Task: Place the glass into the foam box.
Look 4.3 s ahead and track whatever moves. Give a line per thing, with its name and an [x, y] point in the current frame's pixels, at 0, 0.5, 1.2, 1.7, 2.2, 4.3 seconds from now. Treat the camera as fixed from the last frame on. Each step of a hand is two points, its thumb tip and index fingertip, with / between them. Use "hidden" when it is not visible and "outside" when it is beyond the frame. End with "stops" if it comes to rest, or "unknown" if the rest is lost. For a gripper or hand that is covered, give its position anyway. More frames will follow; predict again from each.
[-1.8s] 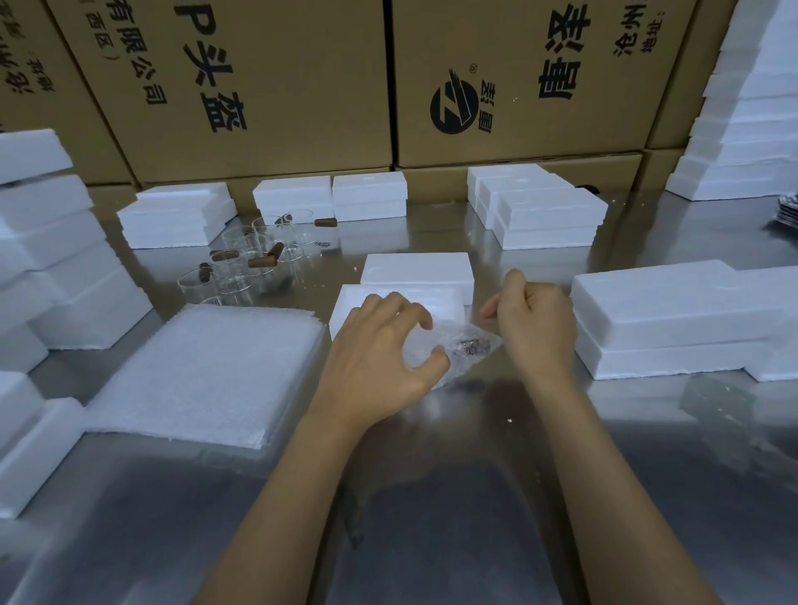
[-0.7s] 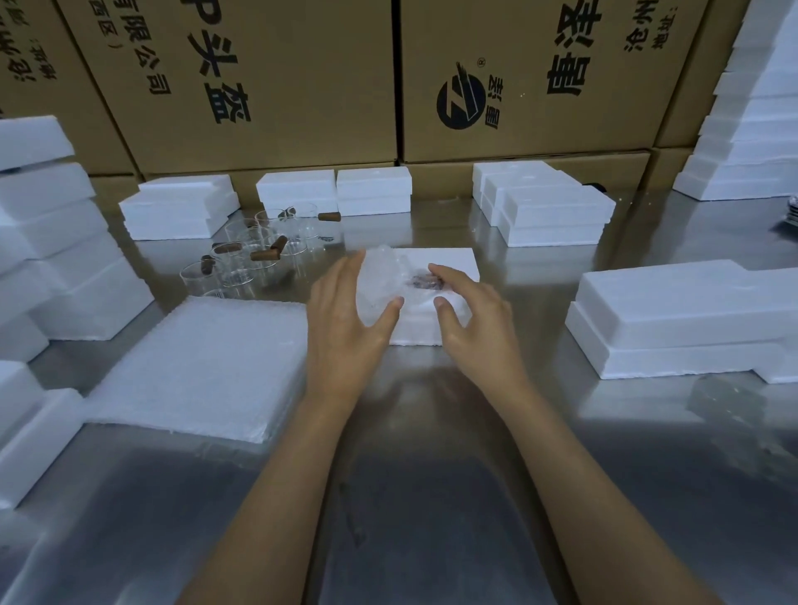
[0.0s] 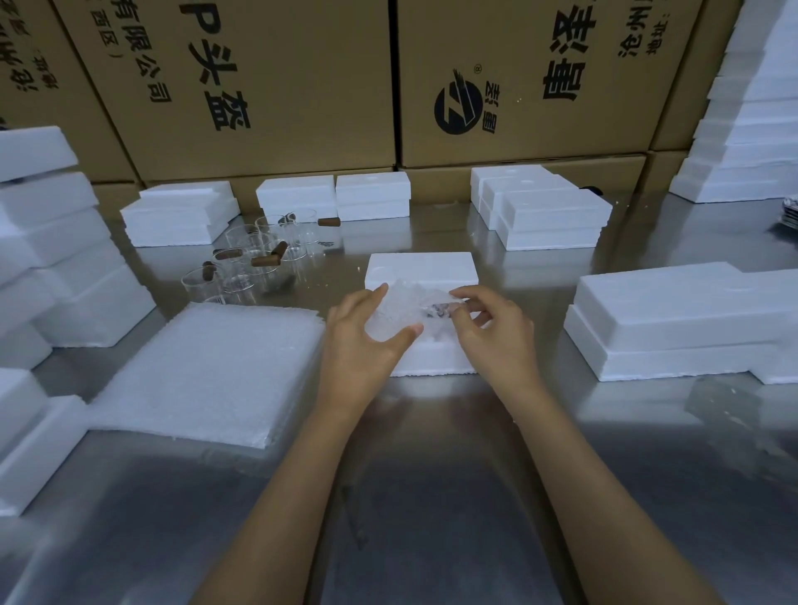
white foam box base: [426, 347] [426, 347] [426, 347] [426, 347] [433, 352] [585, 267]
white foam box lid: [421, 268] [421, 268] [433, 236] [432, 292] [431, 304] [662, 247]
left hand: [416, 322]/[383, 282] [342, 271]/[346, 269] [348, 233]/[359, 224] [381, 271]/[370, 250] [382, 280]/[374, 280] [519, 199]/[508, 190]
right hand: [454, 306]/[448, 295] [513, 267]/[501, 269] [522, 238]/[505, 237] [498, 270]/[499, 269] [488, 274]/[496, 282] [512, 260]/[530, 252]

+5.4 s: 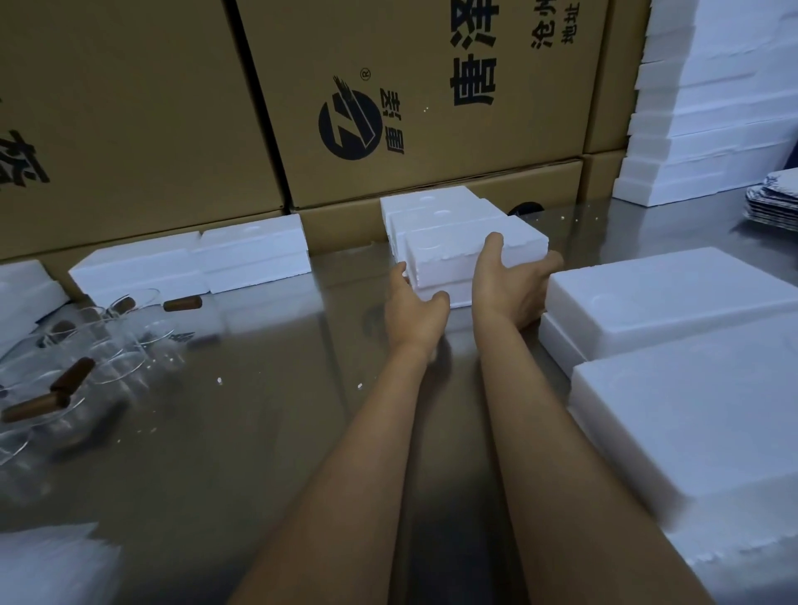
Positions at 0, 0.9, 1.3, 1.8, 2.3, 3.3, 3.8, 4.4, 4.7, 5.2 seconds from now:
white foam box base: [471, 284] [362, 538] outside hidden hidden hidden hidden hidden hidden hidden
white foam box lid: [471, 248] [360, 414] [281, 551] [198, 601] [223, 430] [220, 520] stops
clear glass with wooden handle: outside outside outside outside outside outside outside [124, 381] [236, 434] [253, 456]
left hand: [440, 295]/[408, 262] [322, 481]/[279, 415] [188, 541]/[200, 488] [116, 557]/[154, 538] [172, 464]/[177, 416] [140, 447]/[156, 411] outside [84, 394]/[89, 392] [186, 464]/[141, 493] [111, 501]/[202, 428]
right hand: [504, 238]/[546, 255] [444, 376]/[481, 382] [475, 453]/[468, 480] [431, 496]/[441, 526] [426, 424]/[397, 400] [464, 380]/[423, 410] [466, 384]/[426, 418] [479, 386]/[444, 408] [227, 593]/[277, 448] outside/[257, 460]

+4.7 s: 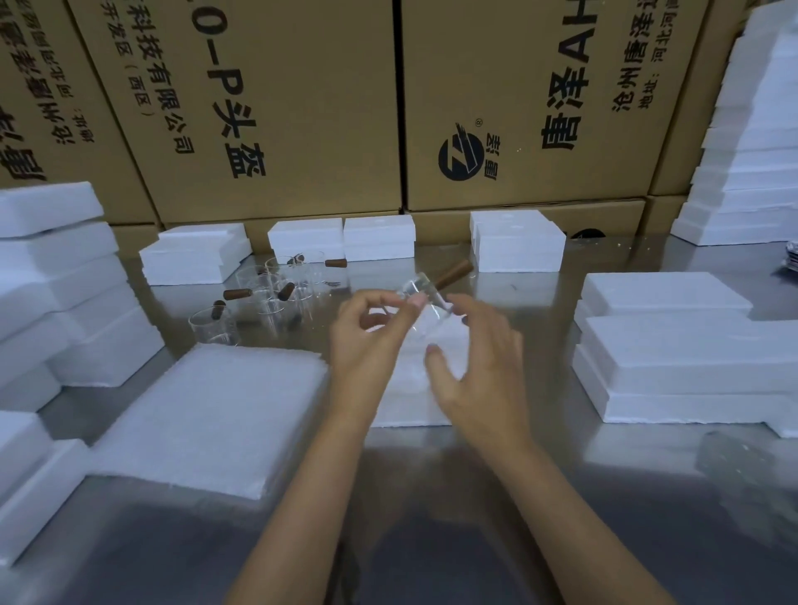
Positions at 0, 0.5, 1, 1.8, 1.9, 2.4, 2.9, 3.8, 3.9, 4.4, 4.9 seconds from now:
clear glass with wooden handle: [423, 303] [423, 315] [420, 313] [422, 310] [412, 310] [442, 307] [434, 309] [428, 310] [428, 309] [428, 311] [423, 317]
left hand: [421, 298]/[403, 306] [402, 301]/[408, 299] [410, 310]/[416, 296] [409, 312]/[422, 296] [405, 312]/[400, 286] [430, 326]/[406, 281] [439, 342]/[415, 285] [426, 344]/[410, 285] [426, 342]/[409, 284] [447, 325]/[411, 294] [454, 336]/[420, 301]
right hand: [429, 342]/[449, 302] [393, 337]/[441, 304] [396, 335]/[442, 301] [432, 314]/[410, 320] [430, 317]/[431, 312] [444, 317]/[449, 313] [464, 309]/[435, 312] [476, 319]/[468, 312] [472, 323]/[466, 312] [477, 312]/[469, 323] [476, 306]/[462, 341]

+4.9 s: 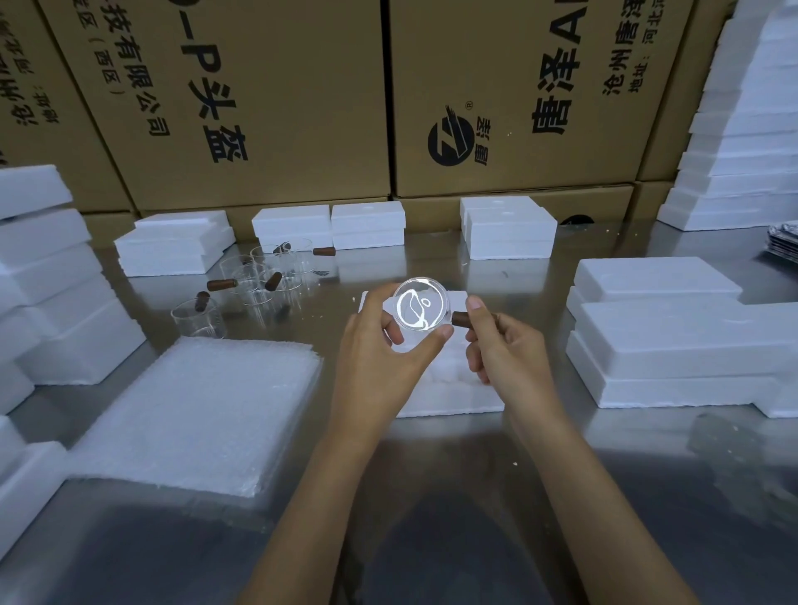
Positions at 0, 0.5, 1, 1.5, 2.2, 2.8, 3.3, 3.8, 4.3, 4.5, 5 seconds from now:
clear glass with wooden handle: [421, 306] [430, 300] [453, 298] [455, 290] [383, 325] [419, 305] [431, 287] [411, 301] [381, 308] [340, 287] [390, 309]
bubble wrap sheet: [197, 413] [197, 413] [206, 412] [279, 372] [356, 339] [401, 322] [424, 312] [460, 337] [436, 332] [393, 304] [442, 294]
left hand: [453, 325]/[417, 290] [442, 339]/[411, 283] [267, 384]/[242, 377] [286, 327]/[295, 331] [363, 303]/[378, 310] [428, 331]/[435, 352] [346, 264]/[333, 249] [419, 290]/[409, 278] [403, 286]/[389, 279] [336, 275]/[344, 267] [398, 298]/[395, 284]
right hand: [473, 294]/[459, 330] [463, 301]/[446, 337] [477, 316]/[473, 327] [480, 308]/[467, 321] [408, 350]/[417, 358] [436, 324]/[414, 354] [457, 334]/[441, 322] unknown

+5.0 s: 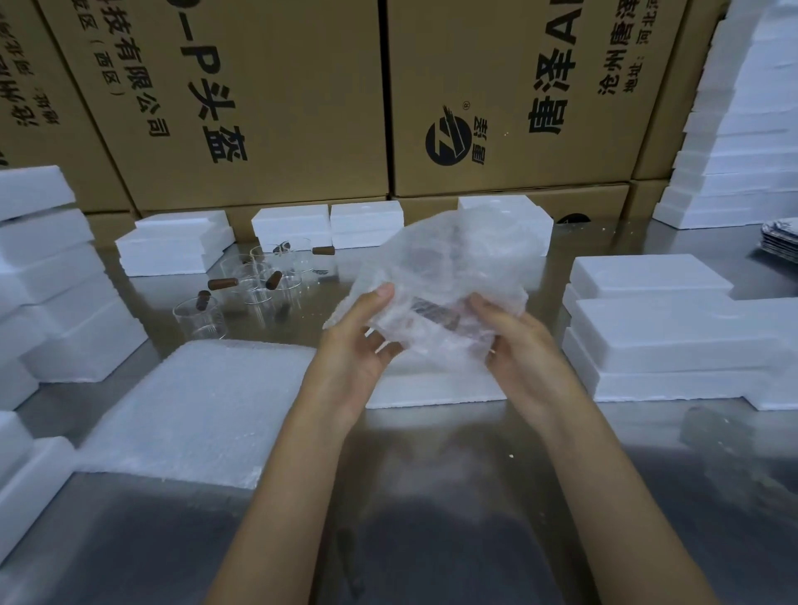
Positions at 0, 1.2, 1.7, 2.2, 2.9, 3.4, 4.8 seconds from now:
clear glass with wooden handle: [389, 306] [424, 387] [425, 390] [422, 390] [423, 389] [427, 363] [398, 336]
bubble wrap sheet: [439, 289] [428, 355] [427, 382] [422, 384] [425, 386] [433, 362] [406, 336]
left hand: [396, 295]/[393, 281] [424, 366]/[421, 351] [412, 365]/[426, 371] [407, 363]/[424, 379] [414, 359]/[426, 348] [444, 386]/[426, 335] [400, 335]/[377, 304]
right hand: [468, 305]/[455, 299] [453, 332]/[446, 317] [448, 346]/[442, 363] [442, 359]/[437, 387] [455, 345]/[432, 361] [472, 333]/[457, 344] [454, 342]/[443, 316]

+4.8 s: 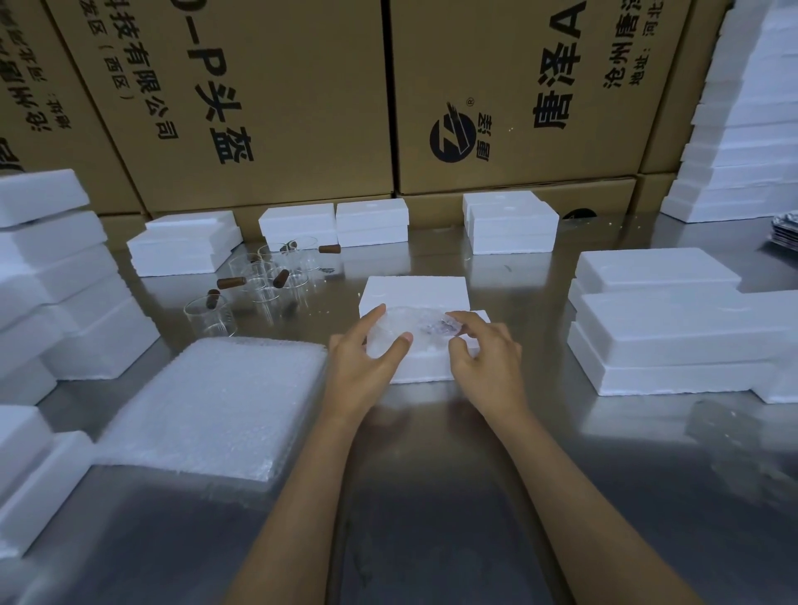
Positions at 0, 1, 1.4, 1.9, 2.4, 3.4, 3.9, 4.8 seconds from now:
white foam box base: [423, 353] [423, 353] [423, 353] [423, 353] [423, 353] [431, 357] [438, 355] [546, 311]
white foam box lid: [414, 293] [431, 268] [424, 294] [423, 312] [428, 315] [427, 321] [431, 315] [541, 276]
left hand: [406, 331]/[383, 301] [347, 272]/[361, 260] [337, 270]/[357, 267] [371, 292]/[360, 276] [376, 298]/[372, 295] [377, 300]/[379, 283] [407, 301]/[381, 280] [520, 265]/[496, 252]
right hand: [459, 337]/[449, 312] [494, 274]/[483, 269] [494, 275]/[496, 272] [482, 298]/[487, 294] [486, 294]/[490, 290] [484, 299]/[488, 299] [460, 303]/[460, 301] [506, 316]/[523, 269]

